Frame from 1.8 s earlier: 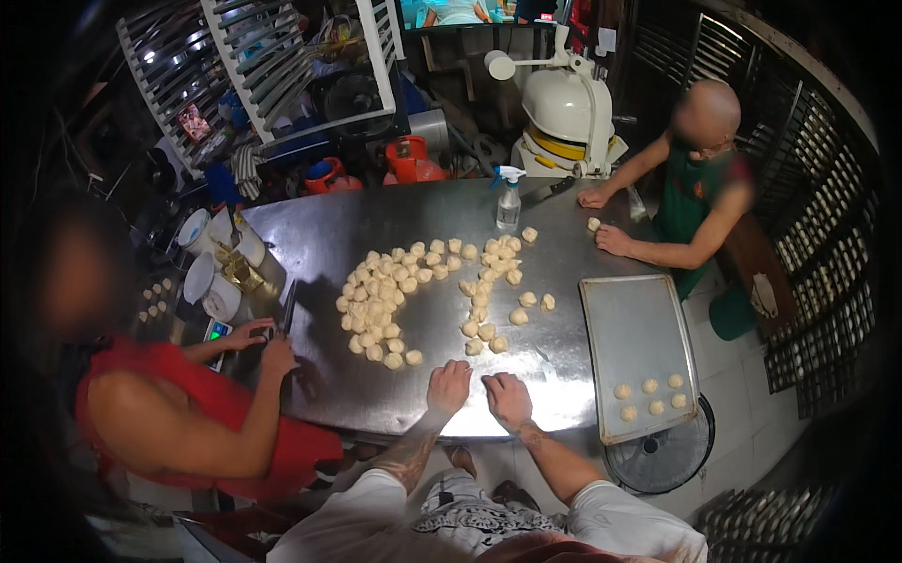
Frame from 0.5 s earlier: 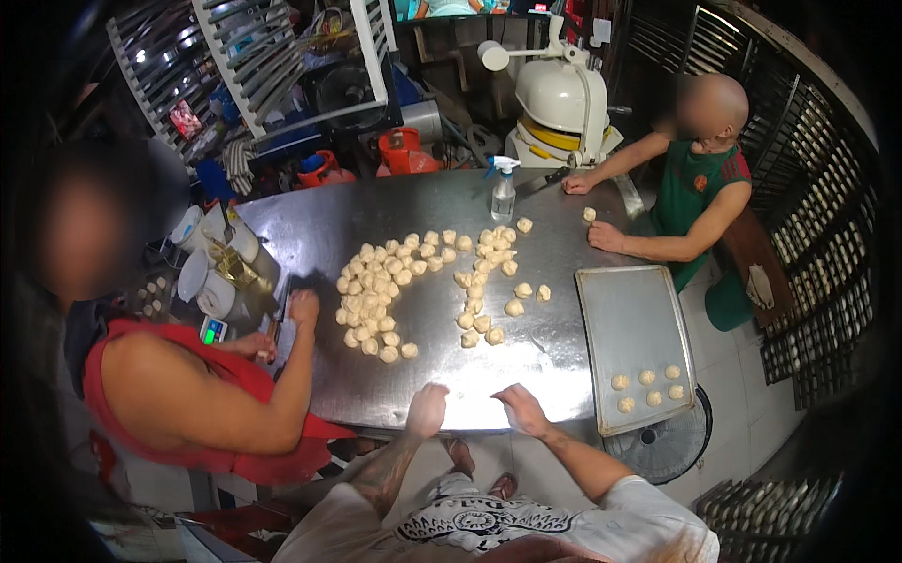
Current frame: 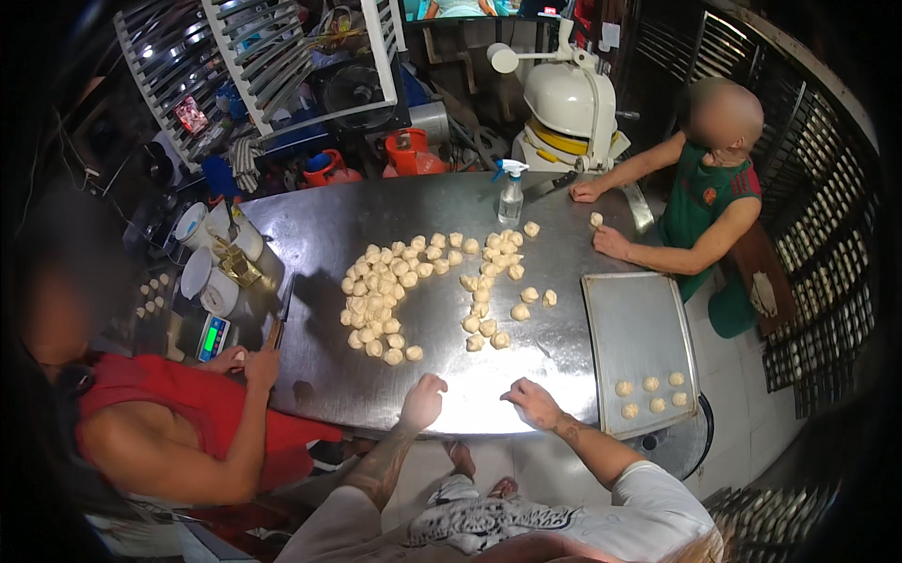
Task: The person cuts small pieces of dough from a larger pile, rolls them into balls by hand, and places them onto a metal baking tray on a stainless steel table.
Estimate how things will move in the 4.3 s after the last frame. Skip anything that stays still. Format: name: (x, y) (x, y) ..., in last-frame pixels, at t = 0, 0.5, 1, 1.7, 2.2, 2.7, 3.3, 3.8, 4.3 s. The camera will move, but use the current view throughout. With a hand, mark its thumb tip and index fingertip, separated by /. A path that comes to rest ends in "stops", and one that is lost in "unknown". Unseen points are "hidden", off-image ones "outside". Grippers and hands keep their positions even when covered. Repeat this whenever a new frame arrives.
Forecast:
small metal knife: hidden hidden hidden hidden hidden hidden hidden (539, 354) (539, 380)
left hand: (442, 389)/(447, 384) (454, 375)/(459, 372) (455, 377)/(462, 373) (453, 372)/(459, 368) (454, 381)/(459, 378) (452, 397)/(456, 395) (463, 380)/(467, 377) (462, 386)/(464, 378) (509, 400)/(501, 378)
right hand: (508, 398)/(499, 393) (496, 380)/(488, 374) (486, 385)/(478, 379) (496, 376)/(488, 373) (495, 388)/(489, 382) (506, 393)/(502, 388) (501, 386)/(498, 377) (525, 369)/(534, 361) (545, 396)/(547, 391)

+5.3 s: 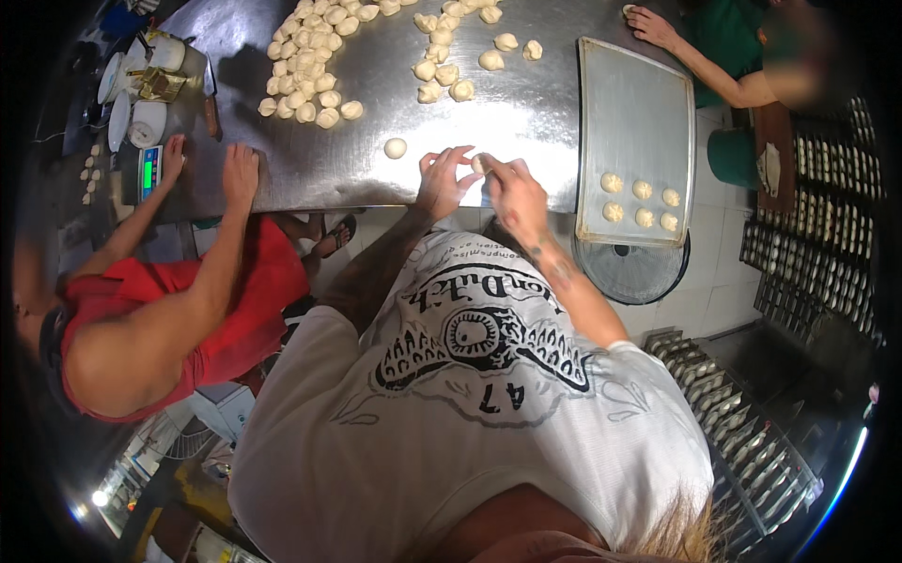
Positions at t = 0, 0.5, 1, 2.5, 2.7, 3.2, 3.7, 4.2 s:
small metal knife: (489, 166) (423, 150) (393, 142) (521, 126) stops
dough ball: (479, 163) (480, 163) (481, 163) (651, 163) stops
dough ball: (395, 148) (395, 148) (402, 151) (608, 147) stops
left hand: (481, 175)/(474, 158) (407, 164)/(383, 139) (414, 166)/(406, 147) (592, 158)/(587, 135) (599, 160)/(594, 134) (596, 184)/(597, 158) (571, 152)/(570, 145) (347, 113)/(338, 104)
right hand: (499, 185)/(488, 164) (450, 174)/(439, 152) (419, 162)/(408, 143) (625, 163)/(640, 152) (628, 168)/(646, 153) (642, 193)/(658, 180) (630, 180)/(646, 164) (380, 92)/(371, 72)

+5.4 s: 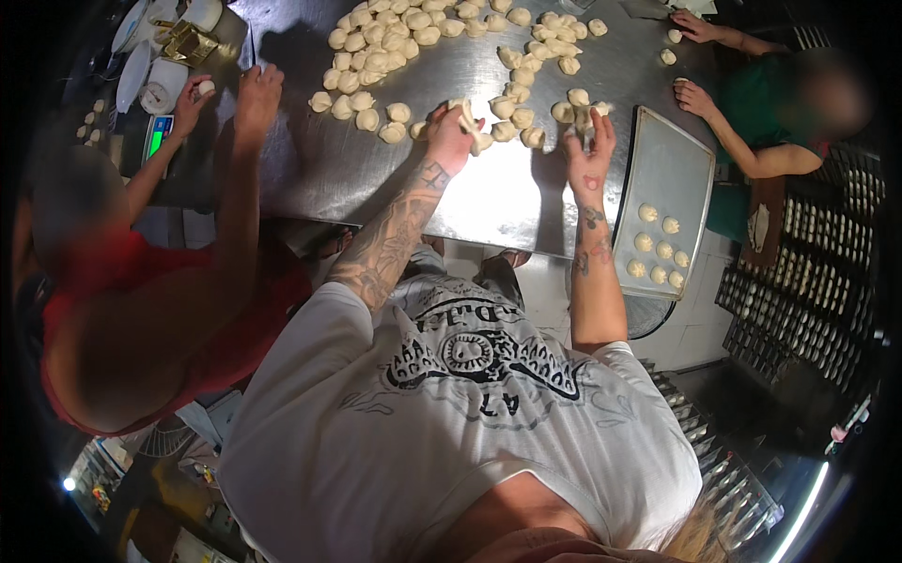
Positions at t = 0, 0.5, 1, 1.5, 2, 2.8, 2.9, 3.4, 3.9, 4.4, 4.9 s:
dough ball: (582, 120) (512, 185) hidden hidden hidden hidden hidden hidden hidden hidden hidden
dough ball: (464, 115) (378, 57) hidden hidden hidden hidden hidden hidden hidden hidden hidden
left hand: (464, 107)/(467, 99) (391, 66)/(385, 62) (470, 183)/(469, 176) (457, 205)/(465, 195) (461, 175)/(472, 164) (458, 179)/(466, 173) (477, 162)/(483, 157) (465, 180)/(470, 176) (446, 190)/(454, 187) (456, 176)/(463, 172) (469, 162)/(475, 157)
right hand: (566, 134)/(575, 117) (515, 190)/(526, 181) (503, 192)/(495, 178) (519, 215)/(509, 208) (515, 190)/(507, 183) (519, 186)/(509, 181) (502, 165)/(497, 157) (504, 183)/(498, 178) (513, 203)/(505, 194) (511, 186)/(501, 179) (495, 167)/(488, 159)

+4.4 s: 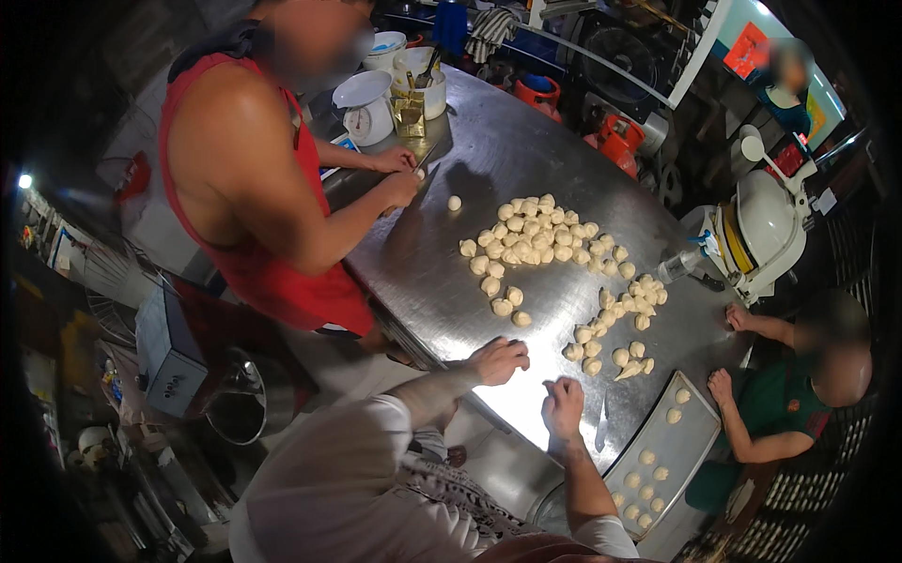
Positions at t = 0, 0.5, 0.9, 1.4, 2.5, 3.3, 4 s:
left hand: (516, 366)/(522, 366) (532, 361)/(538, 360) (531, 360)/(538, 359) (499, 385)/(505, 383) (528, 362)/(532, 359) (522, 364)/(528, 364) (511, 362)/(518, 350)
right hand: (553, 394)/(548, 385) (550, 373)/(548, 365) (555, 373)/(554, 363) (539, 402)/(538, 389) (548, 378)/(549, 367) (549, 387)/(552, 376) (589, 415)/(602, 415)

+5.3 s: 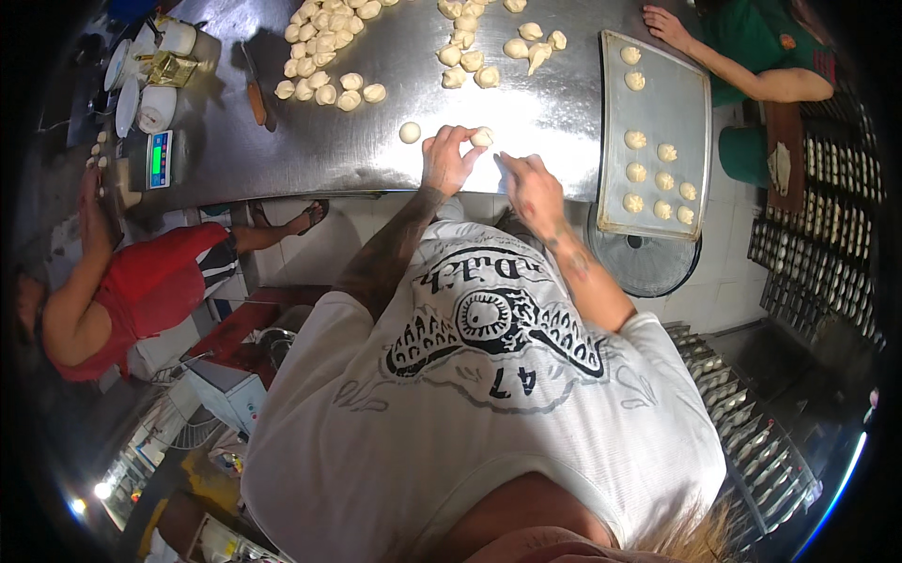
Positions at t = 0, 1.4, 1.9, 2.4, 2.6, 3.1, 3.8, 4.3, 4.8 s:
small metal knife: (500, 162) (433, 147) (528, 125) (512, 105) stops
dough ball: (481, 138) (487, 139) (487, 139) (574, 150) (687, 171) stops
dough ball: (410, 132) (426, 135) (428, 138) (505, 139) (611, 107) (636, 111) stops
dough ball: hidden hidden hidden hidden hidden hidden (338, 42) (359, 129) (395, 157)
left hand: (484, 152)/(476, 131) (432, 149)/(418, 130) (439, 161)/(419, 122) (507, 147)/(497, 126) (609, 120)/(602, 97) (574, 142)/(577, 132) (340, 47)/(331, 37) (360, 135)/(350, 126) (400, 160)/(392, 148)
right hand: (509, 173)/(501, 152) (454, 169)/(445, 146) (535, 157)/(530, 134) (559, 159)/(566, 134) (670, 169)/(684, 162) (602, 165)/(604, 145) (358, 31)/(359, 12) (356, 63)/(357, 51) (455, 105)/(465, 89)

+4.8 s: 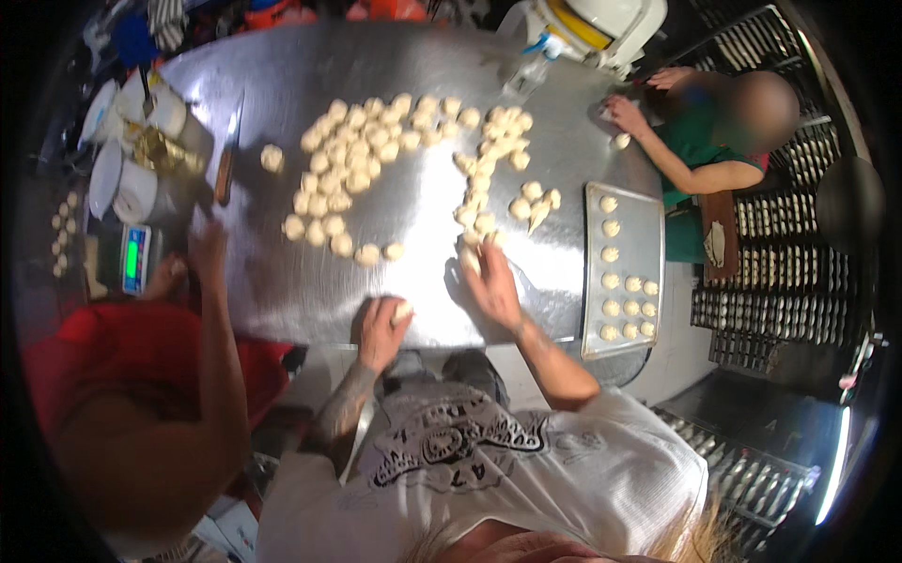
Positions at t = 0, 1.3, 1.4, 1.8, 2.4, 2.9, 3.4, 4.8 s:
left hand: (407, 313)/(398, 300) (411, 291)/(417, 283) (412, 280)/(417, 270) (411, 282)/(418, 272) (418, 282)/(423, 279) (410, 287)/(412, 284) (416, 277)/(424, 273) (425, 293)/(431, 291)
right hand: (465, 265)/(473, 247) (473, 305)/(467, 299) (476, 300)/(469, 293) (477, 294)/(468, 289) (464, 291)/(458, 285) (477, 301)/(468, 298) (476, 289)/(469, 284) (486, 302)/(482, 293)

